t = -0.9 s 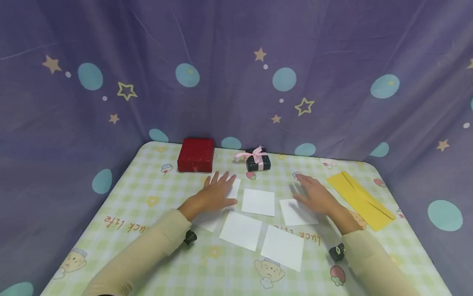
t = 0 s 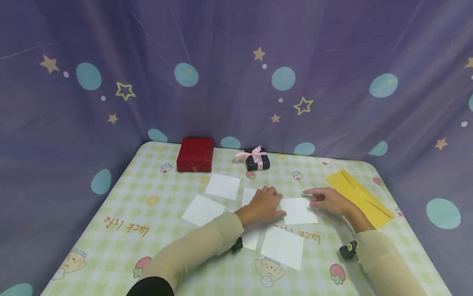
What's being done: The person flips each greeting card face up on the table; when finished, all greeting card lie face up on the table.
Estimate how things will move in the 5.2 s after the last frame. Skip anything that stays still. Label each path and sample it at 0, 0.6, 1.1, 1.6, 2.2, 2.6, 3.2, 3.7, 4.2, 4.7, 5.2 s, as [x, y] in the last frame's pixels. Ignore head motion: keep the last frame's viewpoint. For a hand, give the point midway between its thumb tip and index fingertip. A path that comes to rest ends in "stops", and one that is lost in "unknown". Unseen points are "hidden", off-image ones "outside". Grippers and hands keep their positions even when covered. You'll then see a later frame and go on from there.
greeting card with pink carnations: [299, 211] [299, 211] [299, 211] [300, 209] [303, 194] [302, 182] [301, 185] [301, 187] stops
left hand: [278, 206] [278, 209] [279, 209] [282, 203] [288, 189] [286, 189] [284, 194] [283, 196] stops
right hand: [302, 199] [302, 203] [302, 202] [305, 200] [313, 189] [311, 185] [309, 183] [308, 186] [307, 188] stops

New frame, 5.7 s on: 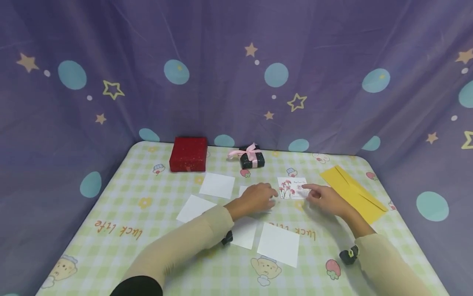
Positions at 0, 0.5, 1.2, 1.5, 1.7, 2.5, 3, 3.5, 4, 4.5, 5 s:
greeting card with four red characters: [279, 245] [279, 245] [279, 245] [279, 245] [278, 246] [279, 244] [288, 219] [296, 199] [301, 204] [304, 213] [304, 216]
left hand: [271, 200] [263, 224] [262, 232] [262, 233] [261, 234] [264, 233] [273, 212] [281, 207] [284, 214] [284, 226] [284, 229]
right hand: [299, 193] [285, 218] [283, 237] [283, 238] [283, 239] [285, 235] [297, 218] [307, 204] [308, 204] [310, 211] [310, 214]

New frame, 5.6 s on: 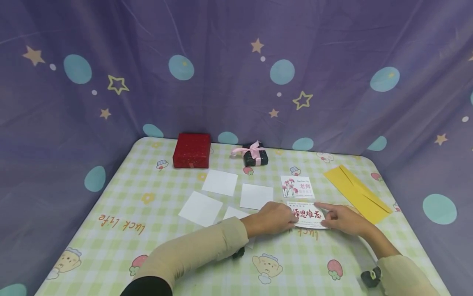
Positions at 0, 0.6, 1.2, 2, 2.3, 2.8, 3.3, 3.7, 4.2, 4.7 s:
greeting card with six red characters: [256, 197] [256, 197] [256, 197] [256, 197] [256, 197] [256, 198] [257, 198] [258, 197] [260, 183] [264, 174]
left hand: [289, 228] [289, 229] [286, 220] [241, 187] [238, 192] [238, 191] [238, 191] [239, 190] [242, 179] [245, 176]
right hand: [312, 214] [312, 215] [312, 204] [277, 189] [268, 191] [266, 192] [266, 193] [267, 192] [270, 181] [271, 175]

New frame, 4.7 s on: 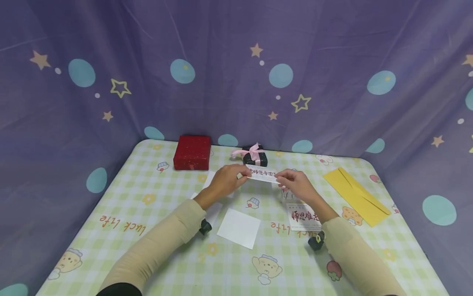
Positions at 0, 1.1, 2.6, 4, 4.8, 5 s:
greeting card with six red characters: [262, 174] [262, 183] stops
left hand: [244, 177] [247, 189] [247, 190] [221, 219] stops
right hand: [271, 177] [267, 184] [266, 186] [247, 219] [248, 223] [247, 223]

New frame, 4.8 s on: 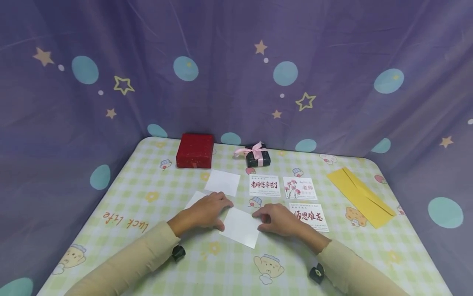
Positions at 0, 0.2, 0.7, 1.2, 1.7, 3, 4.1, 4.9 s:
greeting card with plum blossoms: [241, 228] [241, 228] [241, 227] [243, 215] [251, 198] [268, 209] [269, 214] [268, 214]
left hand: [224, 218] [224, 218] [224, 217] [225, 203] [231, 198] [250, 217] [249, 224] [248, 223]
right hand: [250, 223] [250, 223] [250, 222] [256, 214] [262, 198] [273, 207] [272, 213] [272, 213]

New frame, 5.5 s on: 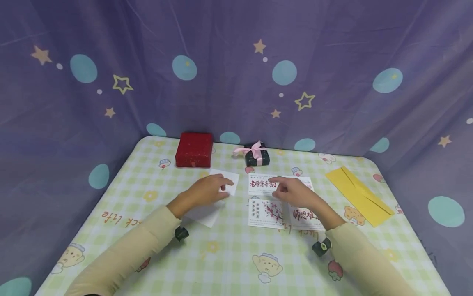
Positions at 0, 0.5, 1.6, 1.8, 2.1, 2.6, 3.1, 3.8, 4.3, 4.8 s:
greeting card with sunflowers: [223, 180] [223, 180] [223, 182] [222, 182] [223, 182] [226, 173] [230, 161] [230, 177] [230, 182] [230, 183]
left hand: [226, 191] [206, 179] [208, 178] [208, 177] [209, 176] [208, 167] [210, 166] [212, 179] [213, 184] [213, 185]
right hand: [265, 188] [240, 180] [230, 180] [230, 180] [231, 181] [230, 170] [234, 167] [235, 175] [234, 180] [233, 181]

